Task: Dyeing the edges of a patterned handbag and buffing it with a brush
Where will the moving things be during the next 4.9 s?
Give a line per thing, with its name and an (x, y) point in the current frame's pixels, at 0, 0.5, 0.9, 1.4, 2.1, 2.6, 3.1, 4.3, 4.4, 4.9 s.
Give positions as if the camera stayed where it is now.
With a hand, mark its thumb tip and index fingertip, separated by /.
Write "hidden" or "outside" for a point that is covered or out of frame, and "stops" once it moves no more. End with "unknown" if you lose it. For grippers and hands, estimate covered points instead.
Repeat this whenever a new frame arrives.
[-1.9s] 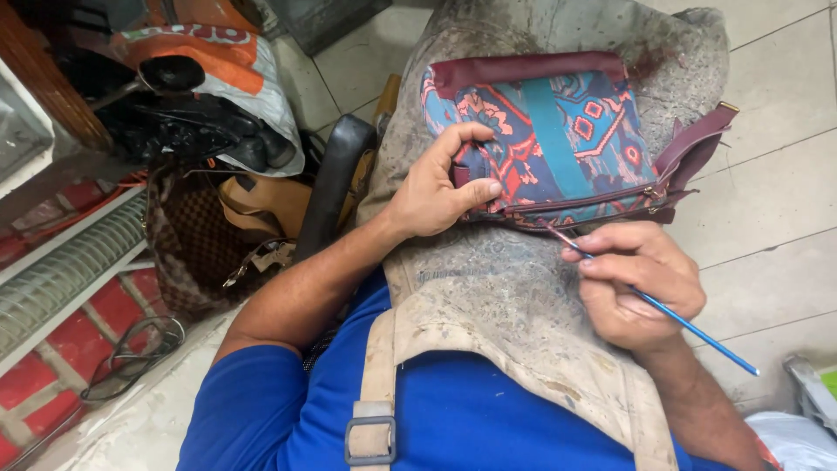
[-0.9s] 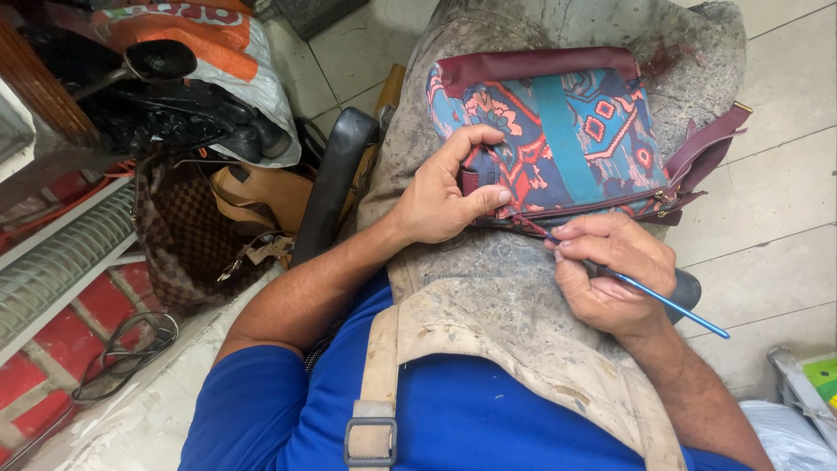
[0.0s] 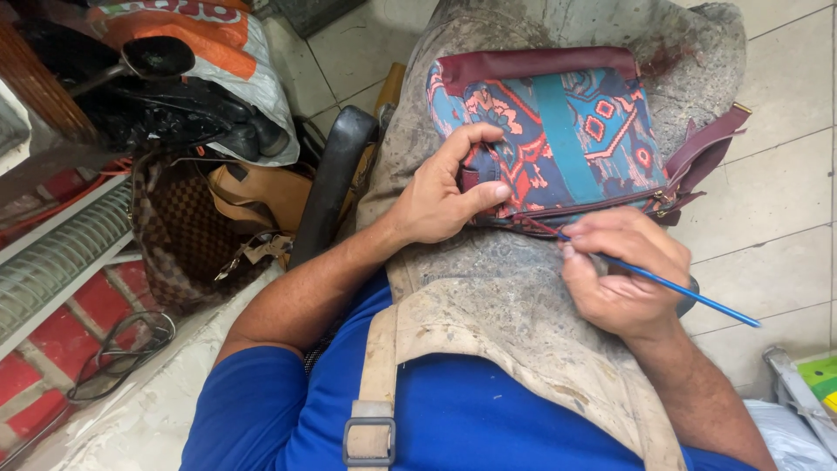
patterned handbag with maroon trim: (549, 139) (622, 102) (773, 130) (807, 117) (815, 116) outside outside outside stops
thin blue paintbrush: (654, 279) outside outside outside outside outside outside outside outside outside
left hand: (505, 189)/(499, 136) (580, 157)/(643, 67) (799, 139)/outside outside outside outside outside outside outside outside
right hand: (567, 239)/(574, 246) outside outside outside outside outside outside outside outside outside

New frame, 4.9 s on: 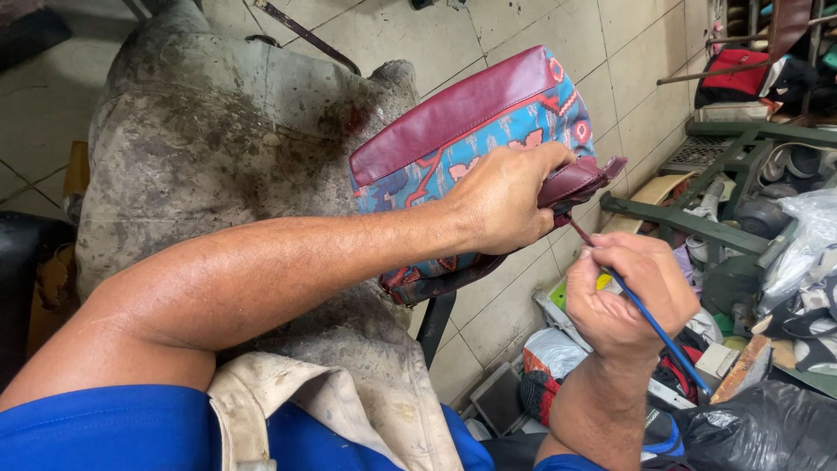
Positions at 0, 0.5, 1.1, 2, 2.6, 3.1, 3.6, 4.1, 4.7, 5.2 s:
patterned handbag with maroon trim: (471, 150) (473, 153) (478, 147) (496, 180) (495, 178) (491, 179) (487, 166) (430, 126) (432, 122) (419, 111)
thin blue paintbrush: (637, 305) (636, 309) (671, 327) (629, 328) (628, 330) (639, 331) (670, 322) (473, 225) (457, 250) (486, 259)
left hand: (544, 213)/(567, 169) (554, 216)/(573, 168) (530, 207)/(548, 172) (511, 207)/(524, 162) (514, 211)/(525, 167) (515, 227)/(528, 167) (522, 206)/(521, 143) (460, 87)/(450, 42) (466, 16)/(457, 0) unknown
right hand: (605, 247)/(595, 257) (595, 248)/(591, 259) (608, 259)/(616, 269) (570, 259)/(580, 281) (572, 262)/(582, 283) (578, 258)/(587, 277) (604, 288)/(606, 284) (440, 246)/(442, 233) (417, 254)/(429, 237) (443, 269)/(447, 253)

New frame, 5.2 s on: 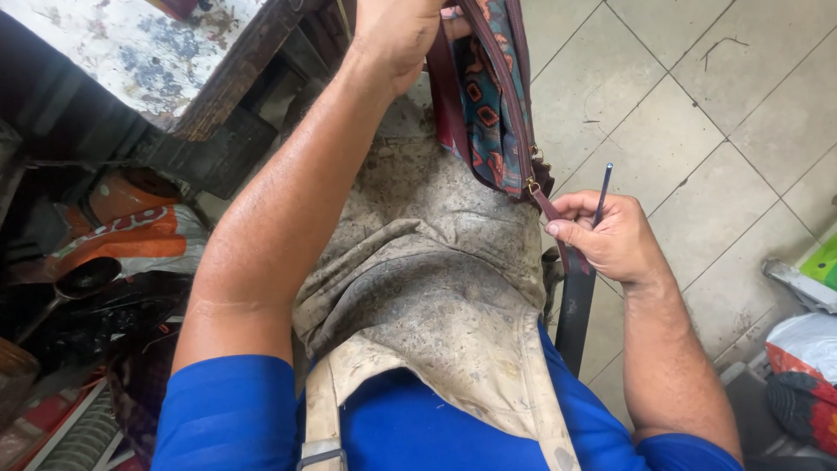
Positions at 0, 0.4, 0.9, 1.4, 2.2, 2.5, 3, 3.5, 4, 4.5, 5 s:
patterned handbag with maroon trim: (487, 85) (485, 87) (482, 81) (472, 82) (527, 119) (526, 138) (477, 125) (475, 128) (477, 123) (481, 130) (500, 123)
thin blue paintbrush: (599, 212) (600, 217) (558, 177) (585, 154) (598, 166) (600, 195) (584, 199) (607, 124) (617, 183) (616, 106) (611, 84)
right hand: (550, 231)/(552, 215) (551, 239)/(558, 223) (514, 176)/(540, 163) (570, 141)/(568, 142) (631, 145)/(599, 124) (621, 156)/(601, 163) (560, 177)/(572, 172) (590, 151)/(582, 117) (611, 198)/(604, 193) (582, 133)/(592, 114) (578, 129)/(578, 113)

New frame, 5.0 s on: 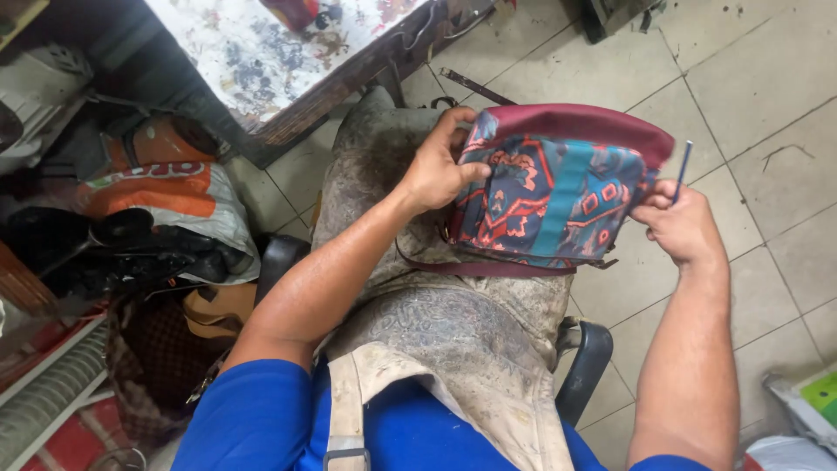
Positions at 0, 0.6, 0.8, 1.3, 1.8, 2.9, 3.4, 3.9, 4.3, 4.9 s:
patterned handbag with maroon trim: (560, 190) (582, 254) (565, 267) (604, 200) (533, 153) (537, 144) (548, 152) (549, 178) (545, 187) (551, 179)
thin blue paintbrush: (680, 181) (736, 294) (702, 304) (809, 302) (657, 256) (704, 239) (644, 244) (512, 317) (535, 364) (683, 351)
left hand: (489, 170)/(476, 123) (485, 242)/(479, 217) (477, 270)/(468, 245) (468, 156)/(471, 103) (461, 125)/(444, 99) (469, 191)/(500, 177) (482, 200)/(499, 190) (512, 253)/(523, 201) (527, 241)/(514, 203) (459, 218)/(459, 185)
right hand: (634, 213)/(638, 198) (679, 286)/(686, 267) (643, 286)/(658, 284) (713, 261)/(729, 248) (618, 265)/(632, 251) (653, 258)/(664, 234) (609, 266)/(605, 258) (522, 307)/(526, 285) (530, 334)/(535, 321) (640, 325)/(647, 313)

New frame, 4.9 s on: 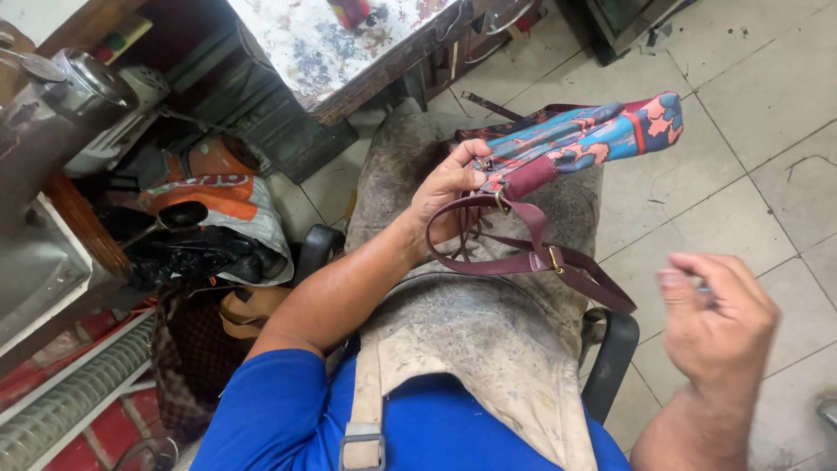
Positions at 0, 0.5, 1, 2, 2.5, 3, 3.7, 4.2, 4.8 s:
patterned handbag with maroon trim: (569, 141) (571, 136) (563, 134) (558, 150) (557, 147) (567, 129) (574, 136) (563, 156) (557, 166)
thin blue paintbrush: (704, 289) (464, 303) (423, 288) (552, 257) (553, 233) (547, 293) (550, 307) (582, 274) (609, 290)
left hand: (486, 181)/(485, 154) (485, 184)/(498, 156) (466, 199)/(498, 158) (485, 200)/(493, 175) (493, 208)/(496, 179) (493, 169)/(503, 158) (482, 182)/(495, 161) (499, 222)/(501, 182) (516, 239)/(513, 192)
right hand: (660, 268)/(667, 259) (459, 287)/(466, 249) (441, 280)/(428, 220) (513, 276)/(568, 169) (521, 261)/(564, 164) (481, 307)/(509, 227) (505, 310)/(535, 213) (523, 301)/(551, 189) (557, 311)/(570, 223)

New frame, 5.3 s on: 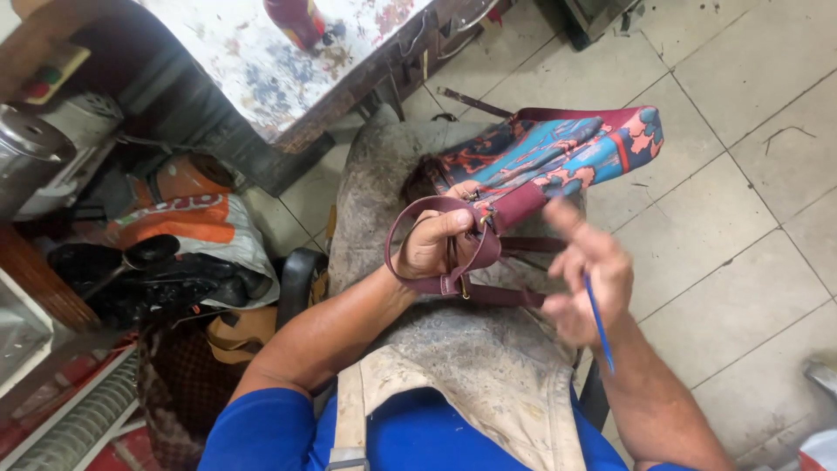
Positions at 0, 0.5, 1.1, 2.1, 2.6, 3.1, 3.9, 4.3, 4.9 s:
patterned handbag with maroon trim: (549, 157) (536, 176) (499, 167) (546, 166) (588, 186) (624, 152) (634, 121) (664, 104) (604, 165)
thin blue paintbrush: (596, 314) outside hidden hidden hidden outside outside outside hidden
black-bristled buffing brush: hidden outside outside (655, 245) (632, 263) (768, 159) (730, 120) (668, 175) (822, 352)
left hand: (469, 214)/(478, 185) (483, 249)/(500, 200) (476, 238)/(495, 195) (494, 223)/(519, 202) (535, 238)/(557, 226) (566, 175)/(576, 185) (566, 129)/(537, 148) (610, 123)/(581, 138) (601, 234)/(632, 207)
right hand: (503, 325)/(530, 212) (595, 56)/(590, 21) outside (678, 281)/(660, 218) (621, 286)/(650, 255) (691, 192)/(717, 178) (703, 143)/(736, 133) (661, 195)/(686, 174) outside/(815, 301)

